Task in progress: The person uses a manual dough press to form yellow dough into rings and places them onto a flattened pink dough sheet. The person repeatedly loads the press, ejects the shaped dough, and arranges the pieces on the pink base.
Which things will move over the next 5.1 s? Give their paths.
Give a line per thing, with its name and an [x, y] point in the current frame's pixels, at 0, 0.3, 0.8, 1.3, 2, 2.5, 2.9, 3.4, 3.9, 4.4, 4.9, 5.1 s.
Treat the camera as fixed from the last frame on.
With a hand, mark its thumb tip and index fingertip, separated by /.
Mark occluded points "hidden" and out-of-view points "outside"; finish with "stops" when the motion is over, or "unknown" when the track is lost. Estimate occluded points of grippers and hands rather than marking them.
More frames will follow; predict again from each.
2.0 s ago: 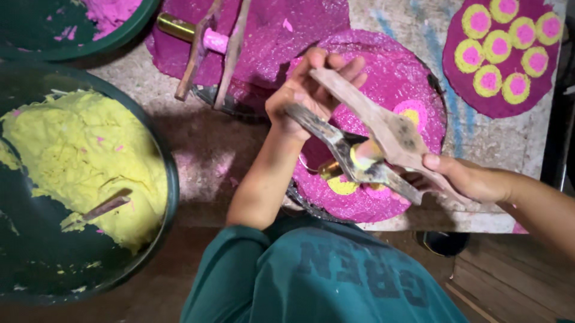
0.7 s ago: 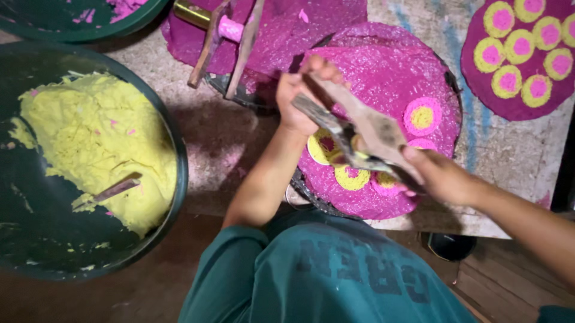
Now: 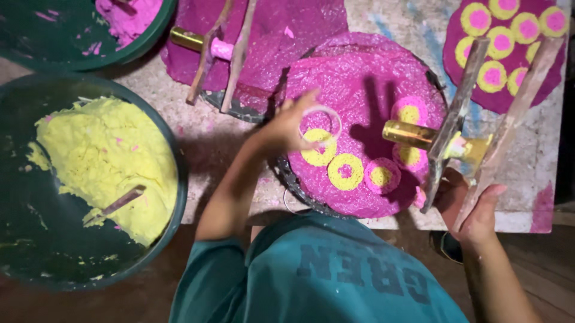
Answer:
wooden and brass press with yellow dough: [460, 145] [460, 152] [442, 140] [437, 137] [434, 151] [365, 148] [330, 114] [327, 105] [332, 115] [434, 98] [492, 141] [504, 166]
white plastic ring mold: [320, 125] [315, 110] [309, 124] [117, 121] [310, 126] [310, 133] [310, 133] [310, 133] [310, 133] [314, 127] [359, 117] [376, 129]
left hand: [319, 151]/[328, 109] [290, 104]/[288, 75] [309, 144]/[307, 140] [127, 142]/[127, 136] [298, 145]/[307, 138] [284, 90]/[330, 79] [233, 60]/[261, 69] [251, 60]/[267, 70] [260, 71]/[277, 81] [310, 150]/[321, 96] [348, 143]/[363, 87] [364, 148]/[389, 100]
right hand: [505, 187]/[434, 166] [502, 196]/[435, 172] [486, 183]/[423, 161] [473, 181]/[414, 160] [471, 194]/[423, 165] [412, 166]/[382, 174] [364, 120]/[370, 151] [354, 117]/[365, 127] [359, 121]/[370, 143] [469, 136]/[426, 122] [512, 191]/[465, 160] [521, 215]/[473, 180]

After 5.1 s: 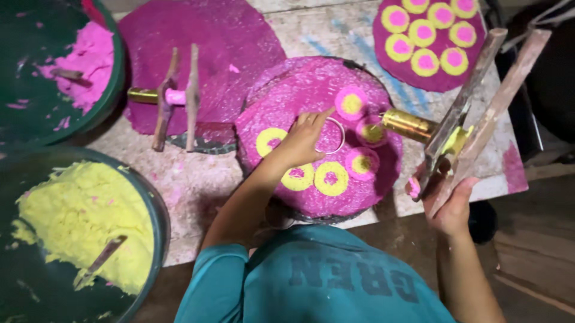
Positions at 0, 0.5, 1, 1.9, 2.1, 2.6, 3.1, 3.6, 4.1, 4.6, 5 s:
wooden and brass press with yellow dough: [451, 139] [412, 139] [340, 128] [347, 131] [373, 115] [440, 133] [346, 237] outside outside outside outside
white plastic ring mold: [327, 135] [331, 144] [331, 144] [331, 144] [331, 144] [327, 143] [291, 113] stops
wooden spatula with yellow dough: [103, 258] [103, 258] [103, 258] [103, 258] [103, 258] [103, 258] [103, 258] [103, 258] [103, 258] [68, 282] [93, 272]
left hand: [325, 155]/[332, 106] [347, 123]/[335, 90] [274, 82]/[285, 96] [289, 94]/[293, 106] [305, 87]/[324, 80] [339, 160]/[310, 118] [360, 258]/[373, 213] outside outside outside outside
right hand: [478, 181]/[430, 159] [444, 171]/[412, 172] [369, 133]/[377, 157] [375, 131]/[382, 146] [414, 119]/[421, 134] [479, 172]/[431, 174] [405, 269]/[416, 229] outside outside [60, 290]/[42, 286] [66, 282]/[60, 276]

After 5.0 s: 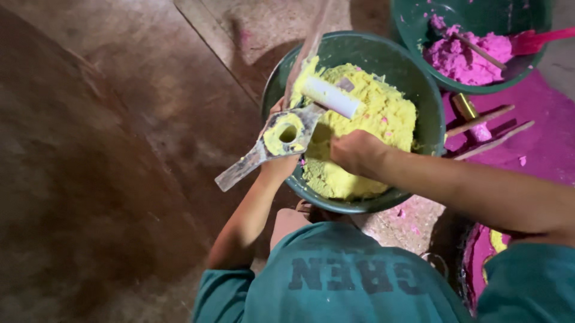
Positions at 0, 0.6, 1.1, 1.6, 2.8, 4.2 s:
wooden and brass press with yellow dough: [290, 124] [313, 133] [354, 185] [364, 175] [328, 135] [465, 219]
wooden spatula with yellow dough: [323, 154] [392, 187] hidden hidden [406, 181] hidden
left hand: [306, 129]/[291, 102] [325, 141]/[313, 104] [362, 192]/[371, 161] [361, 186]/[378, 148] [335, 143]/[334, 112] [424, 245]/[439, 234]
right hand: [341, 151]/[339, 143] [431, 201]/[413, 194] [406, 220]/[398, 203] [405, 207]/[397, 190] [467, 216]/[454, 198] outside

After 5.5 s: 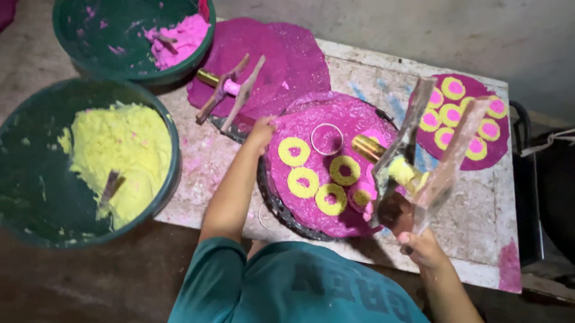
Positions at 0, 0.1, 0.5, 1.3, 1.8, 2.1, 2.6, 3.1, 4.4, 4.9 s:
wooden and brass press with yellow dough: [402, 172] [405, 171] [402, 171] [394, 186] [358, 163] [335, 152] [338, 144] [358, 163] [415, 182] [331, 127]
white plastic ring mold: [327, 139] [327, 139] [327, 139] [323, 164] [317, 161] [317, 161] [317, 161] [317, 161] [309, 135] [301, 134]
left hand: [279, 122]/[279, 114] [273, 133]/[273, 122] [280, 196]/[269, 170] [327, 172]/[335, 154] [304, 101]/[317, 101] [284, 100]/[290, 100] [292, 90]/[297, 96] [309, 112]/[326, 112] [303, 158]/[306, 106] [268, 70]/[286, 81]
right hand: [402, 237]/[390, 193] [406, 240]/[395, 200] [400, 232]/[395, 205] [402, 234]/[388, 217] [394, 177]/[373, 197] [364, 165]/[358, 189] [359, 156]/[357, 176] [388, 180]/[387, 208] [444, 215]/[414, 202] [357, 136]/[353, 169]

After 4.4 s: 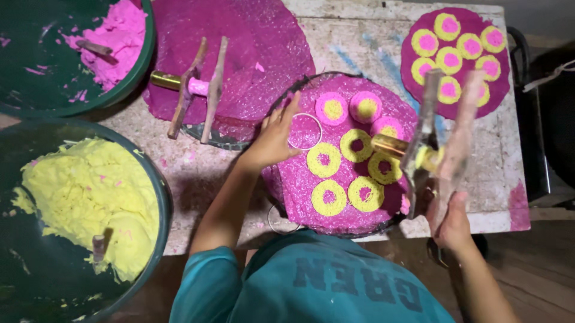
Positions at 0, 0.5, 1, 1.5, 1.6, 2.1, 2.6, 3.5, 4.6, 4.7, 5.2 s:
wooden and brass press with yellow dough: [427, 157] [323, 122] [306, 117] [297, 116] [307, 121] [421, 125] [450, 157] [446, 159] [453, 164] [441, 159] [418, 155]
white plastic ring mold: [304, 131] [295, 136] [295, 136] [295, 136] [295, 136] [301, 132] [308, 132] [307, 129] outside outside [50, 193]
left hand: [301, 154]/[293, 94] [238, 66]/[264, 78] [234, 74]/[252, 87] [224, 65]/[243, 82] [240, 73]/[254, 88] [301, 151]/[309, 100] [306, 152]/[313, 105] [302, 149]/[310, 101] [16, 194]/[23, 190] [19, 211]/[29, 204] [93, 188]/[90, 183]
right hand: [463, 192]/[427, 177] [361, 127]/[359, 160] [340, 122]/[352, 145] [326, 122]/[336, 145] [338, 123]/[347, 145] [457, 156]/[425, 147] [475, 191]/[435, 177] [466, 193]/[433, 179] [468, 198]/[440, 175] [454, 189]/[428, 168] [439, 185]/[412, 169]

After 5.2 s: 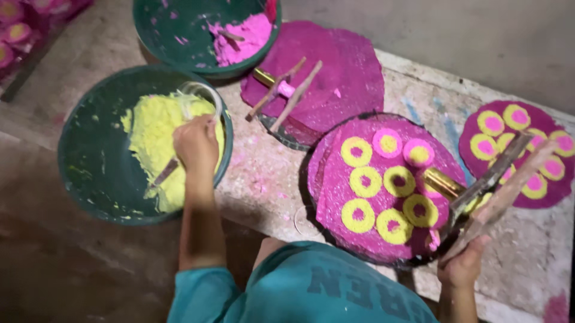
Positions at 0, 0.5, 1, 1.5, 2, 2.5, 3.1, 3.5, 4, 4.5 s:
wooden and brass press with yellow dough: [476, 202] [492, 222] [407, 107] [348, 52] [348, 75] stops
wooden and brass press with pink dough: [283, 89] [283, 89] [283, 89] [283, 89] [307, 82] [391, 190] [422, 200] [399, 195] [420, 177] [407, 168]
white plastic ring mold: [199, 103] [326, 171] [264, 160] [293, 153] stops
left hand: [211, 120]/[210, 116] [311, 189]/[320, 186] [267, 178]/[266, 167] [254, 194]/[253, 185] [291, 172]/[296, 162] [377, 107]/[390, 110] [381, 135]/[401, 133] [357, 137]/[369, 141] [380, 117]/[395, 116] [368, 108]/[379, 117]
right hand: [488, 240]/[462, 221] [503, 257]/[465, 238] [393, 152]/[398, 143] [320, 74]/[343, 56] [310, 99]/[311, 94] [417, 239]/[392, 215] [458, 230]/[422, 238] [428, 225]/[411, 254] [455, 210]/[423, 221] [426, 194]/[417, 223]

